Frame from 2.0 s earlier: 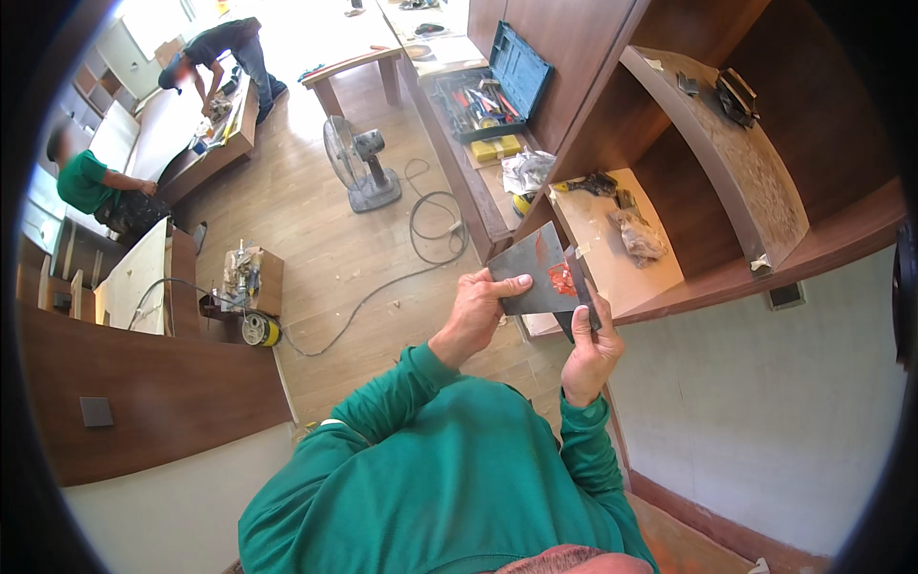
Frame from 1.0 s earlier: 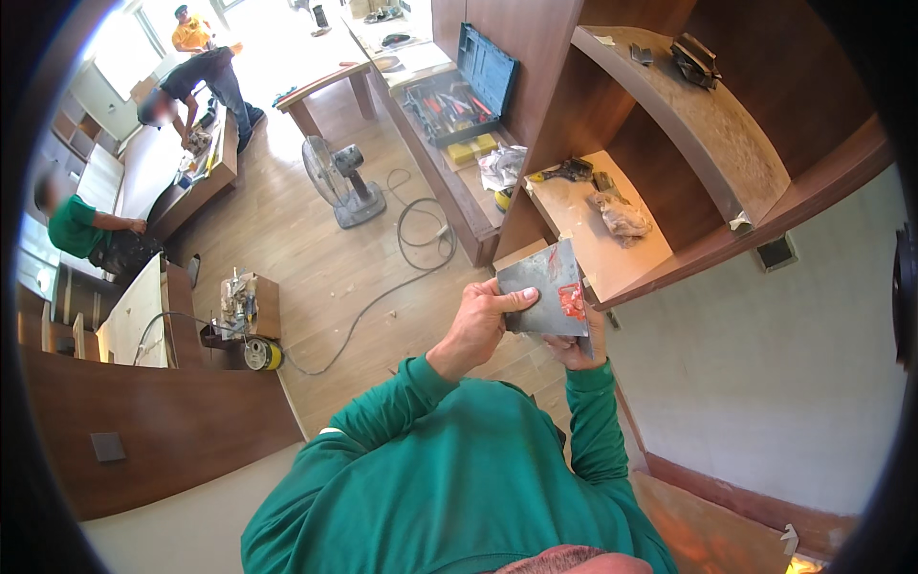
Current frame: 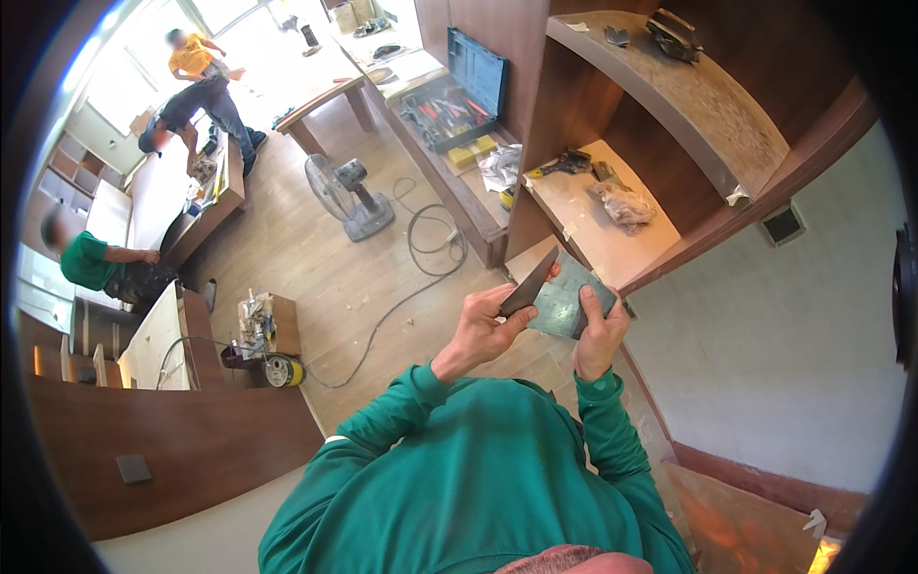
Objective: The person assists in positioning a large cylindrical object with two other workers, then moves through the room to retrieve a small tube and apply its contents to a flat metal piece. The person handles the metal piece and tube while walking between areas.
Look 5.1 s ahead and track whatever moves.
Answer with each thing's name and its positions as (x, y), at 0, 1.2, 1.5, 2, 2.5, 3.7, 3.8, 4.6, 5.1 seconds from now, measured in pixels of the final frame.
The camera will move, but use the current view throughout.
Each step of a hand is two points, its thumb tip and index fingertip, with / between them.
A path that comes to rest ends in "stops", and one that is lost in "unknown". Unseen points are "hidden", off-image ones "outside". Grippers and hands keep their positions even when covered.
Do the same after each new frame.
metal scraper plate with red putty: (529, 284) (437, 224) (466, 217) (513, 203) (524, 175) (523, 148) (515, 145) (490, 129) (510, 139)
plain metal scraper blade: (569, 297) (518, 275) (549, 285) (575, 248) (542, 258) (558, 277) (563, 269) (613, 257) (607, 242)
left hand: (531, 313)/(531, 300) (419, 216)/(434, 215) (444, 205)/(461, 204) (503, 181)/(518, 190) (528, 151)/(541, 167) (509, 136)/(524, 139) (502, 131)/(518, 133) (477, 120)/(489, 121) (496, 127)/(511, 130)
right hand: (591, 289)/(589, 279) (524, 294)/(518, 274) (545, 282)/(547, 265) (574, 253)/(580, 242) (542, 249)/(559, 245) (567, 277)/(597, 305) (579, 270)/(609, 307) (626, 263)/(650, 310) (617, 244)/(646, 293)

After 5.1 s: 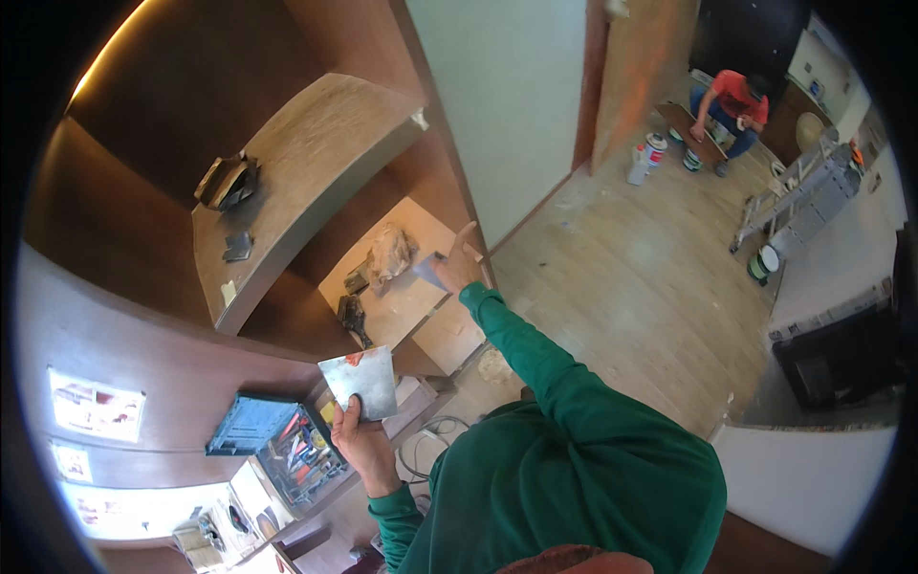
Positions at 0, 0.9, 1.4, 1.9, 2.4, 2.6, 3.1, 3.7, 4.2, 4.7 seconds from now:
metal scraper plate with red putty: (360, 383) (410, 324) (394, 331) (396, 341) (395, 342) (390, 344) (393, 354) (392, 352) (398, 348) (376, 349)
plain metal scraper blade: (433, 270) (520, 323) (427, 331) (407, 338) (411, 340) (411, 340) (409, 342) (448, 339) (428, 328) (446, 348)
left hand: (350, 400)/(348, 383) (395, 336)/(394, 323) (388, 347)/(385, 335) (393, 357)/(393, 351) (391, 359)/(390, 351) (388, 361)/(389, 354) (379, 366)/(384, 356) (370, 354)/(381, 344) (386, 347)/(390, 337) (371, 357)/(372, 348)
right hand: (433, 259)/(476, 222) (539, 313)/(528, 311) (438, 338)/(422, 318) (440, 351)/(410, 333) (436, 355)/(406, 336) (436, 356)/(404, 335) (435, 355)/(413, 337) (470, 343)/(435, 341) (441, 345)/(431, 324) (468, 335)/(459, 327)

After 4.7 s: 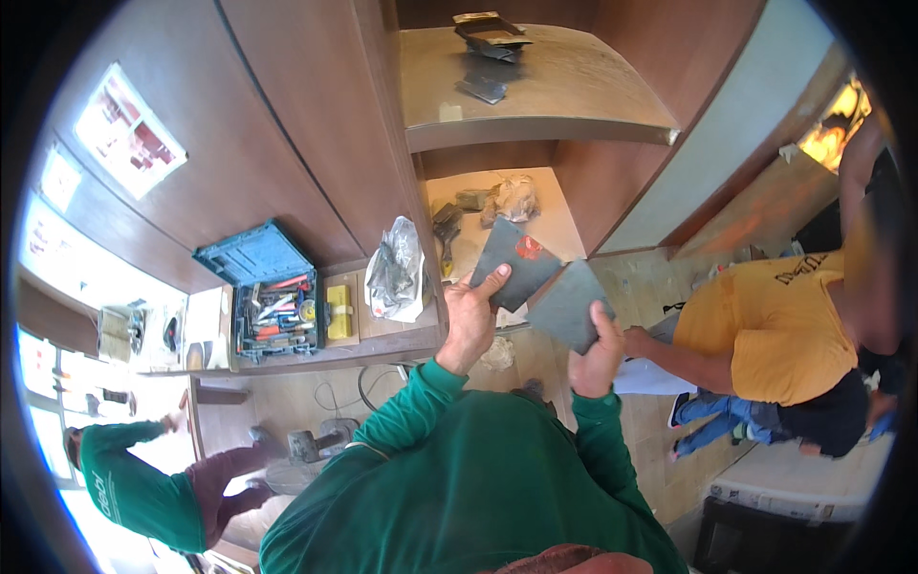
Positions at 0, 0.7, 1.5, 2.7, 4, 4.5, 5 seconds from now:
metal scraper plate with red putty: (514, 264) (470, 308) (445, 310) (528, 353) (727, 529) (761, 528) (773, 535)
plain metal scraper blade: (571, 306) (551, 311) (548, 318) (586, 422) outside (696, 556) (750, 539)
left hand: (506, 268)/(508, 261) (468, 299)/(476, 295) (426, 294)/(440, 286) (530, 326)/(539, 331) (742, 519)/(734, 528) (770, 526)/(762, 533) (782, 530)/(774, 538)
right hand: (600, 307)/(591, 296) (563, 326)/(563, 310) (558, 327)/(548, 315) (596, 426)/(598, 416) outside (690, 570)/(691, 567) (760, 546)/(757, 540)

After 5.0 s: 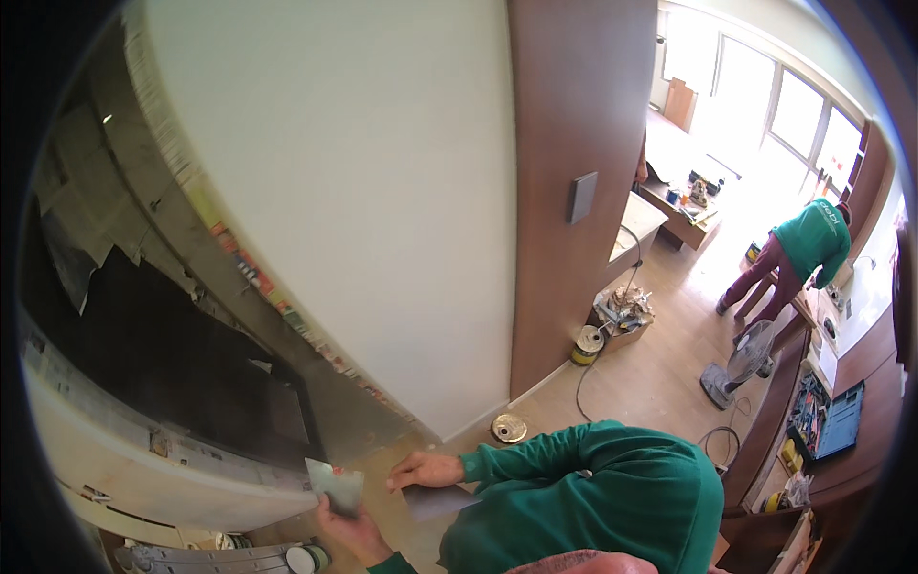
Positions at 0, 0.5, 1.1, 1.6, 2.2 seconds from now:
metal scraper plate with red putty: (336, 486) (289, 516) (260, 488) (268, 525) (313, 548)
plain metal scraper blade: (433, 499) (342, 559) (291, 531) (278, 569) outside
left hand: (321, 495)/(323, 475) (284, 540)/(288, 531) outside outside (309, 569)/outside
right hand: (390, 481)/(391, 488) (307, 530)/(318, 542) (268, 501)/(276, 508) (270, 537)/(274, 541) (312, 559)/(317, 562)

